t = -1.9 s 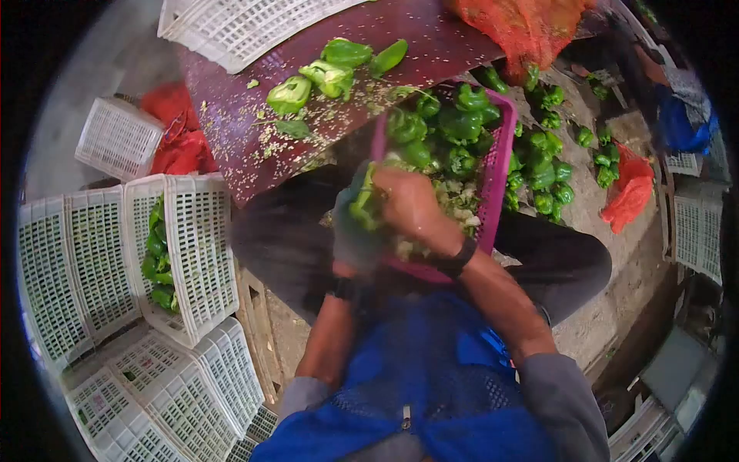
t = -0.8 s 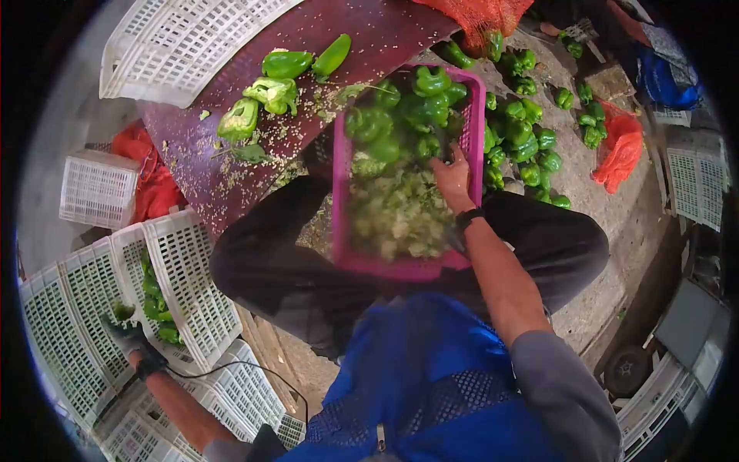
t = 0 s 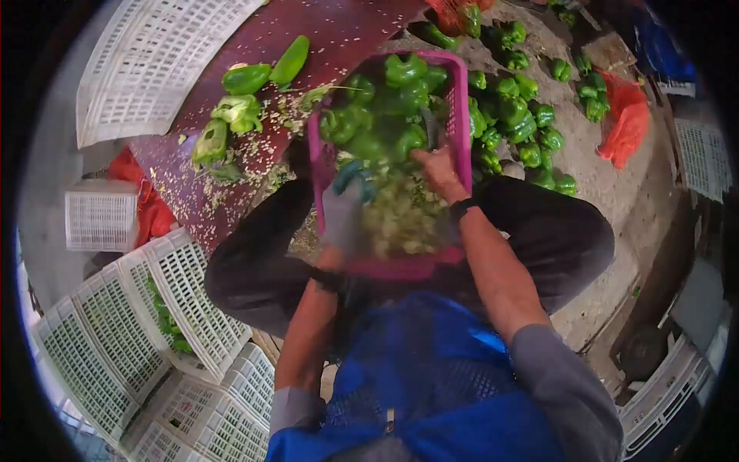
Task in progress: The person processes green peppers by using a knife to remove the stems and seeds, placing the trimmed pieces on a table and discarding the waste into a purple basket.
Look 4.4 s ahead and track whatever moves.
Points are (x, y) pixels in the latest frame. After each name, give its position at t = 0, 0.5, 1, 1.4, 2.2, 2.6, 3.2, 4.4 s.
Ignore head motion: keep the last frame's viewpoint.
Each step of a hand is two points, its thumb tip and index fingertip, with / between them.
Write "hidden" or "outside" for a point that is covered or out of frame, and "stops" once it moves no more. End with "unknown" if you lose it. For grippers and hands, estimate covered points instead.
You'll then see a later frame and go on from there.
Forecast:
knife: (432, 131) (410, 151) (438, 177) (451, 170) (447, 209) (385, 241) (352, 225) (237, 164)
green bell pepper: (367, 146) (382, 177) (362, 173) (394, 234) (357, 223) (358, 215) (333, 202) (241, 194)
left hand: (358, 174)/(357, 163) (374, 160)/(372, 151) (341, 184)/(361, 159) (423, 276)/(382, 229) (399, 256)/(343, 210) (396, 254)/(332, 206) (325, 234)/(298, 198) (210, 219)/(230, 185)
right hand: (412, 152)/(425, 140) (398, 180)/(398, 163) (422, 206)/(423, 177) (455, 201)/(415, 197) (424, 258)/(413, 222) (401, 279)/(416, 219) (354, 244)/(347, 196) (257, 191)/(271, 186)

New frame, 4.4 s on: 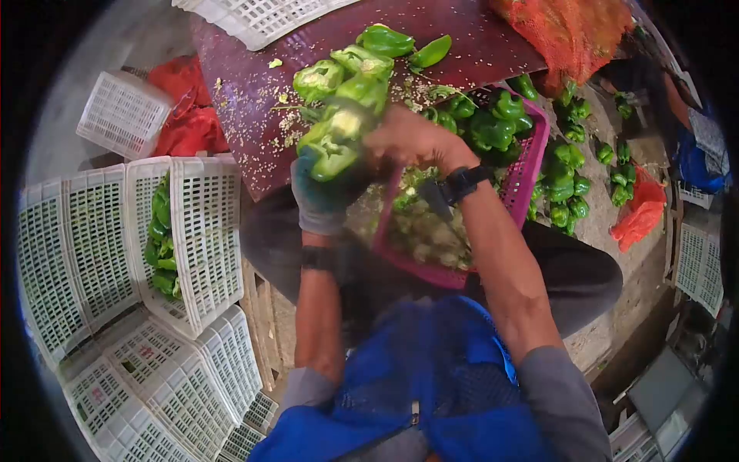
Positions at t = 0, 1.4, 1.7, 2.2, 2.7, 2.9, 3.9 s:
knife: (356, 112) (420, 167) (440, 210) (495, 248) (445, 218) (525, 191) (518, 199)
green bell pepper: (334, 143) (380, 193) (410, 217) (427, 219) (453, 250) (460, 244) (450, 230)
green pepper half: (363, 92) (333, 110) stops
left hand: (304, 150)/(340, 128) (365, 190)/(385, 161) (422, 211)/(432, 181) (459, 243)/(437, 189) (465, 260)/(470, 229) (484, 267)/(473, 221) (448, 216)/(454, 205)
right hand: (368, 147)/(377, 150) (410, 185)/(415, 176) (424, 247)/(425, 235) (478, 248)/(484, 238) (465, 233)/(469, 227) (495, 206)/(494, 207) (493, 217)/(488, 217)

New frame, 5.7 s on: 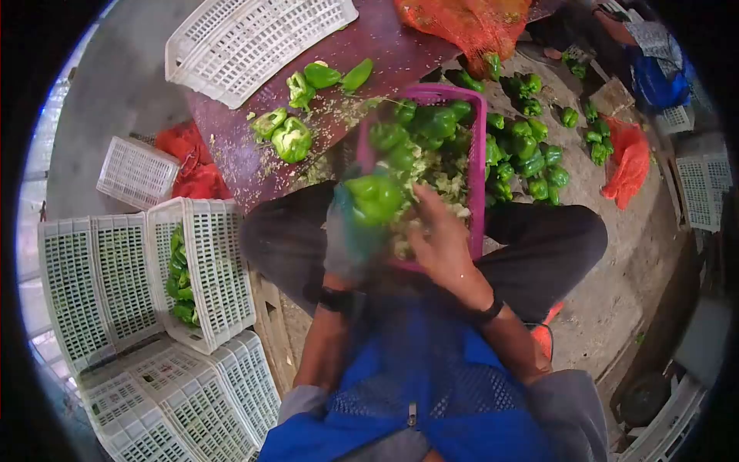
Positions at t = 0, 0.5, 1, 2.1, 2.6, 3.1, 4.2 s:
knife: (411, 196) (411, 199) hidden (334, 117) (343, 116) (370, 169) hidden
green bell pepper: (374, 199) (392, 202) (348, 164) (330, 142) (330, 160) (350, 169) (392, 211)
green pepper half: hidden hidden hidden (341, 109) (324, 99) stops
left hand: (361, 189)/(361, 165) (371, 189)/(365, 168) (314, 161)/(341, 150) (321, 149)/(325, 137) (304, 157)/(329, 141) (329, 166)/(336, 150) (409, 202)/(396, 183)
right hand: (410, 227)/(417, 188) (402, 223)/(415, 179) (373, 182)/(375, 136) (353, 141)/(367, 144) (341, 132)/(342, 130) (357, 188)/(362, 166) (389, 185)/(394, 184)

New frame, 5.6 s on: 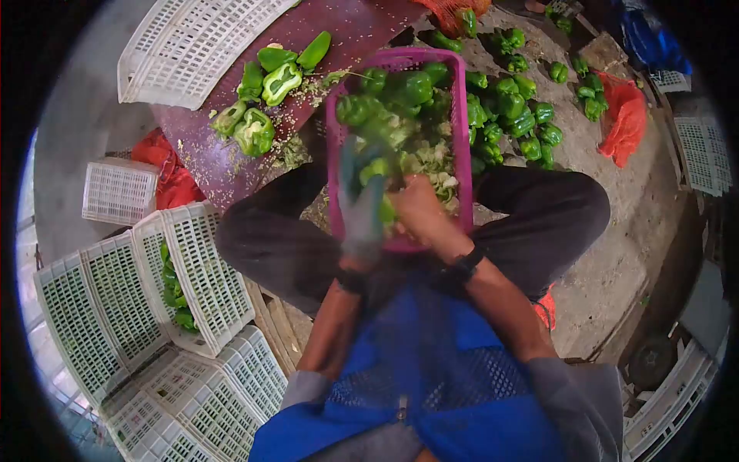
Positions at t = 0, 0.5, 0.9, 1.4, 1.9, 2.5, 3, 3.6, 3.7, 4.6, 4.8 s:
knife: hidden (418, 148) (396, 167) (398, 173) (432, 81) (424, 85) (416, 90) (443, 135) (450, 145) (400, 189) (402, 191)
green bell pepper: (380, 191) (365, 181) (366, 183) (386, 198) (366, 170) hidden hidden hidden hidden hidden hidden
green bell pepper: (413, 89) (413, 89) (413, 89) (413, 89) (413, 89) (406, 87) (384, 125) (362, 182) (358, 185) (381, 192) (384, 190)
left hand: (377, 177)/(365, 143) (354, 175)/(357, 142) (373, 180)/(357, 144) (380, 177)/(373, 147) (373, 178)/(367, 147) (138, 261)/(118, 263) (321, 170)/(314, 149) (349, 182)/(362, 157) (369, 188)/(368, 164) (388, 202)/(382, 173) (387, 195)/(381, 171)
right hand: (381, 197)/(383, 197) (393, 178)/(390, 183) (378, 185)/(383, 179) (390, 177)/(393, 172) (417, 100)/(430, 90) (410, 98)/(421, 79) (414, 124)/(406, 104) (424, 171)/(415, 154) (429, 191)/(422, 158) (412, 230)/(425, 168) (408, 223)/(422, 165)

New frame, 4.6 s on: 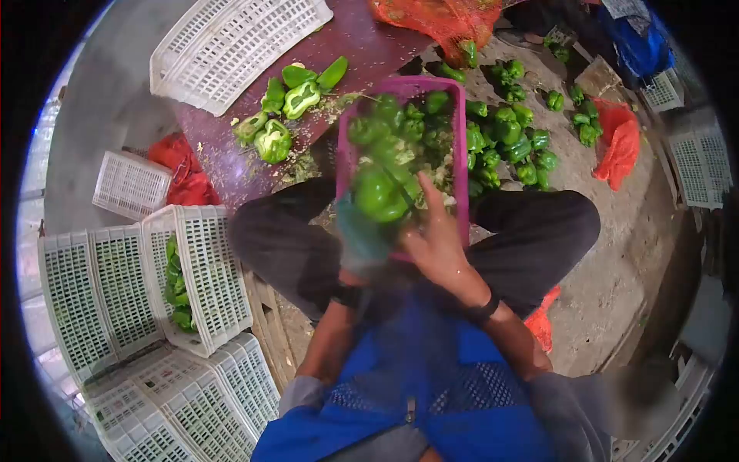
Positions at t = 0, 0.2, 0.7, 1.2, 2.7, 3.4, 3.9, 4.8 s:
knife: (402, 192) (403, 194) hidden hidden hidden (412, 135) (408, 135) (399, 134)
green bell pepper: (385, 192) (388, 194) (369, 183) (330, 157) (326, 177) (252, 212) (149, 287) (176, 291)
green bell pepper: (367, 131) (367, 131) (367, 131) (367, 131) (367, 131) (367, 131) (365, 124) (359, 181)
left hand: (390, 198)/(387, 175) (390, 197)/(386, 177) (350, 183)/(349, 159) (311, 154)/(306, 143) (303, 169)/(318, 152) (238, 188)/(228, 173) (155, 267)/(132, 274) (387, 185)/(372, 166)
right hand: (411, 230)/(424, 175) (408, 224)/(421, 171) (377, 211)/(388, 163) (359, 181)/(360, 129) (322, 172)/(326, 166) (401, 159)/(410, 159) (356, 125)/(376, 124) (389, 166)/(378, 156)

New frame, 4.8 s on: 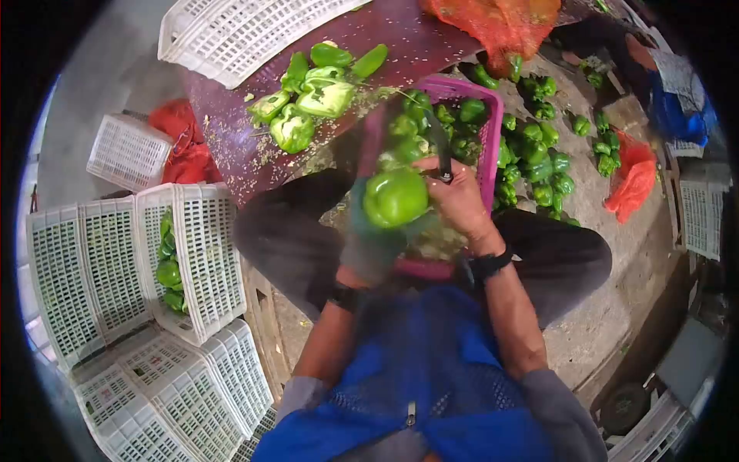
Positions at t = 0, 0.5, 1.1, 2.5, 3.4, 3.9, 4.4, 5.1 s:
knife: (441, 148) (403, 208) (392, 209) (325, 94) (329, 174) (423, 189) hidden hidden
green bell pepper: (395, 198) (386, 214) (381, 211) (306, 127) (340, 157) (373, 183) (418, 219) (372, 188)
green pepper half: hidden hidden hidden (338, 89) (363, 61) stops
left hand: (426, 209)/(412, 184) (351, 198)/(375, 180) (359, 202)/(364, 178) (311, 133)/(312, 113) (317, 161)/(342, 145) (386, 191)/(364, 166) (403, 199)/(412, 182) (375, 186)/(368, 168)
right hand: (424, 180)/(414, 168) (408, 248)/(413, 196) (396, 242)/(410, 184) (326, 111)/(335, 119) (351, 186)/(351, 178) (404, 194)/(419, 183) (417, 187)/(413, 208) (446, 190)/(455, 185)

